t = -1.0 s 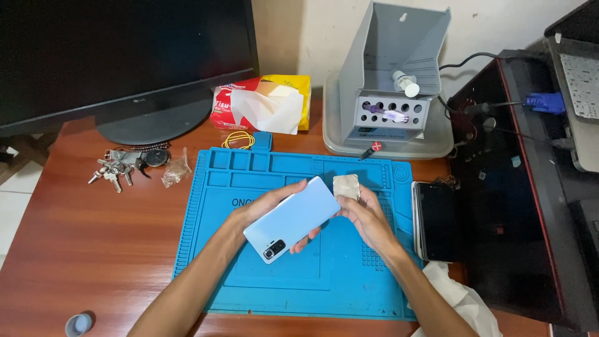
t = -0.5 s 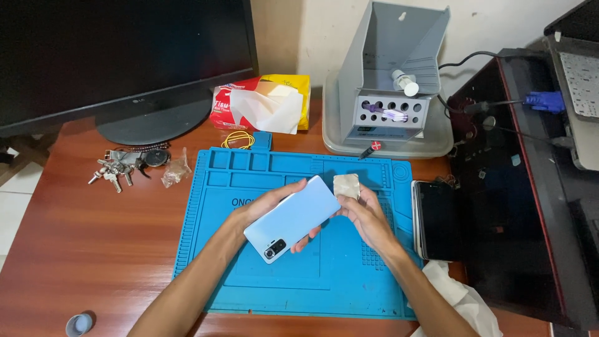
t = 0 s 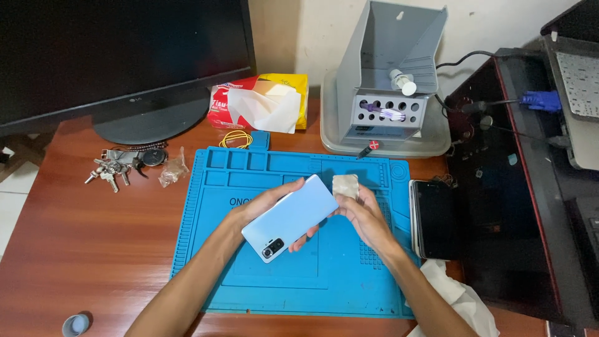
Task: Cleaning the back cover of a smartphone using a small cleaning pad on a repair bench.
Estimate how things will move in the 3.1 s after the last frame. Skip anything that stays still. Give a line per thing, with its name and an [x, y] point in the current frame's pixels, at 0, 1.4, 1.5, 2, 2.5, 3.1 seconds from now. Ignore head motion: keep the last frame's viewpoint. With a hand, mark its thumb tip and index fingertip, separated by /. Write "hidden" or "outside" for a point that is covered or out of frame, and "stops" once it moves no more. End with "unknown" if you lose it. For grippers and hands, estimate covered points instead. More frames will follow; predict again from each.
light blue phone back cover: [290, 218] [298, 208] [298, 208] [298, 207] [301, 207] [304, 209]
smartphone body: [289, 219] [297, 209] [297, 209] [297, 208] [295, 205] [284, 201]
left hand: [303, 178]/[318, 222] [297, 164]/[330, 207] [296, 162]/[330, 207] [297, 161]/[330, 208] [293, 159]/[326, 199] [291, 165]/[323, 191]
right hand: [334, 196]/[333, 188] [334, 186]/[335, 184] [334, 186]/[335, 184] [334, 185]/[330, 179] [333, 184]/[327, 184] [337, 189]/[326, 176]

